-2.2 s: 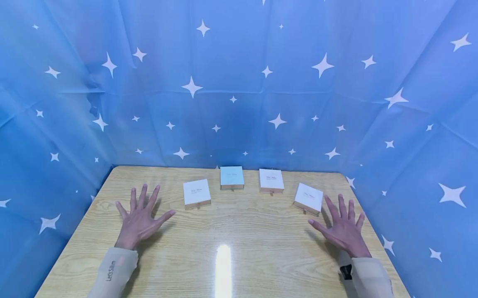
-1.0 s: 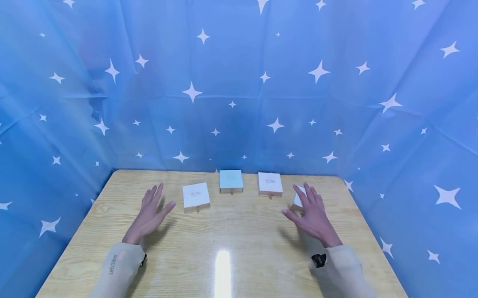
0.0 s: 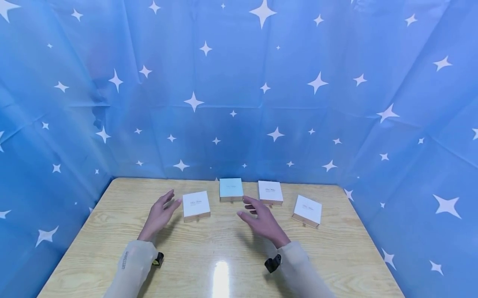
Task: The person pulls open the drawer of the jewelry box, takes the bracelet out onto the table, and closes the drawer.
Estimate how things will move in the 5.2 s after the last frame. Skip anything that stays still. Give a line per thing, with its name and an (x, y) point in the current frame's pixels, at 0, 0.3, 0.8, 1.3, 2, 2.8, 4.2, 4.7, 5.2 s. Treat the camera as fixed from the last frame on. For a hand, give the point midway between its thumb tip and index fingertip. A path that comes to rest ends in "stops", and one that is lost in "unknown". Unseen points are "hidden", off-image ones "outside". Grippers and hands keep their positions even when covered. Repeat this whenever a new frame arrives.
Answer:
white jewelry box with sliding drawer: (196, 205) (196, 205) (196, 205) (196, 205) (196, 206) (195, 208) (195, 220) stops
left hand: (181, 194) (185, 195) (188, 196) (189, 196) (190, 197) (187, 202) (189, 223) (190, 221) (200, 213)
right hand: (246, 205) (234, 210) (219, 211) (212, 211) (212, 212) (214, 212) (214, 207) (214, 207) (218, 212)

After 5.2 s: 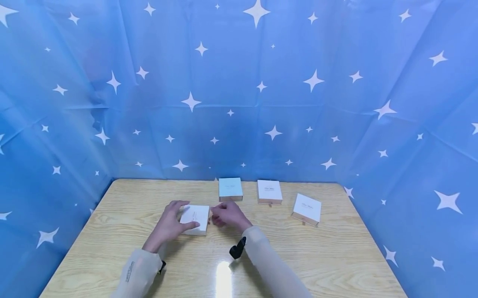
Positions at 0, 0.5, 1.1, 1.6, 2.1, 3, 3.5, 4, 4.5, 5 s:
left hand: (200, 213) (207, 216) stops
right hand: (217, 211) (215, 219) (213, 221) (214, 220) (218, 222) (221, 221) (223, 221) (225, 221) (228, 221) (231, 221)

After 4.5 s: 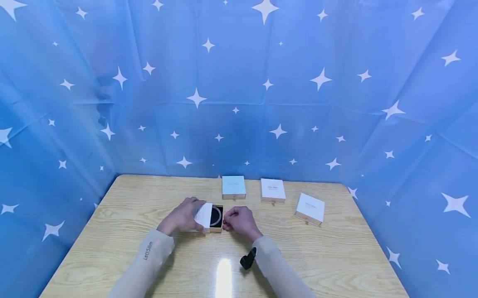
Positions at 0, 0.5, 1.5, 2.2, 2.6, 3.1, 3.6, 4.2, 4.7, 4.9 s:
right hand: (231, 219) (234, 219) (239, 219) (241, 219) (242, 220) (241, 217) (237, 211) (222, 214) (219, 217) (219, 218)

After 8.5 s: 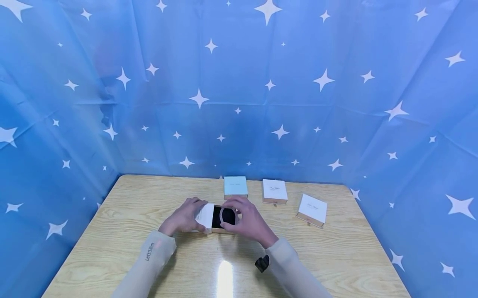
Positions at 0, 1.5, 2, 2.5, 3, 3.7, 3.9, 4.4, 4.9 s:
pale bangle bracelet: (230, 216) (228, 266) stops
right hand: (227, 217) (228, 272) (228, 273) (223, 259) (233, 223) (246, 212) (245, 214) (243, 221) (244, 220)

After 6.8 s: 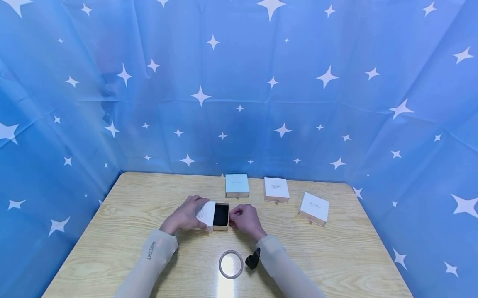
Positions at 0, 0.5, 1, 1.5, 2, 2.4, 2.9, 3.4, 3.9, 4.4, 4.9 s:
left hand: (214, 214) (214, 214) (215, 215) (214, 214) (215, 214) (212, 211) (200, 206) (193, 215) (195, 218) (195, 216) (194, 213)
right hand: (236, 218) (233, 217) (229, 217) (223, 216) (222, 214) (226, 207) (221, 202) (216, 206) (215, 209) stops

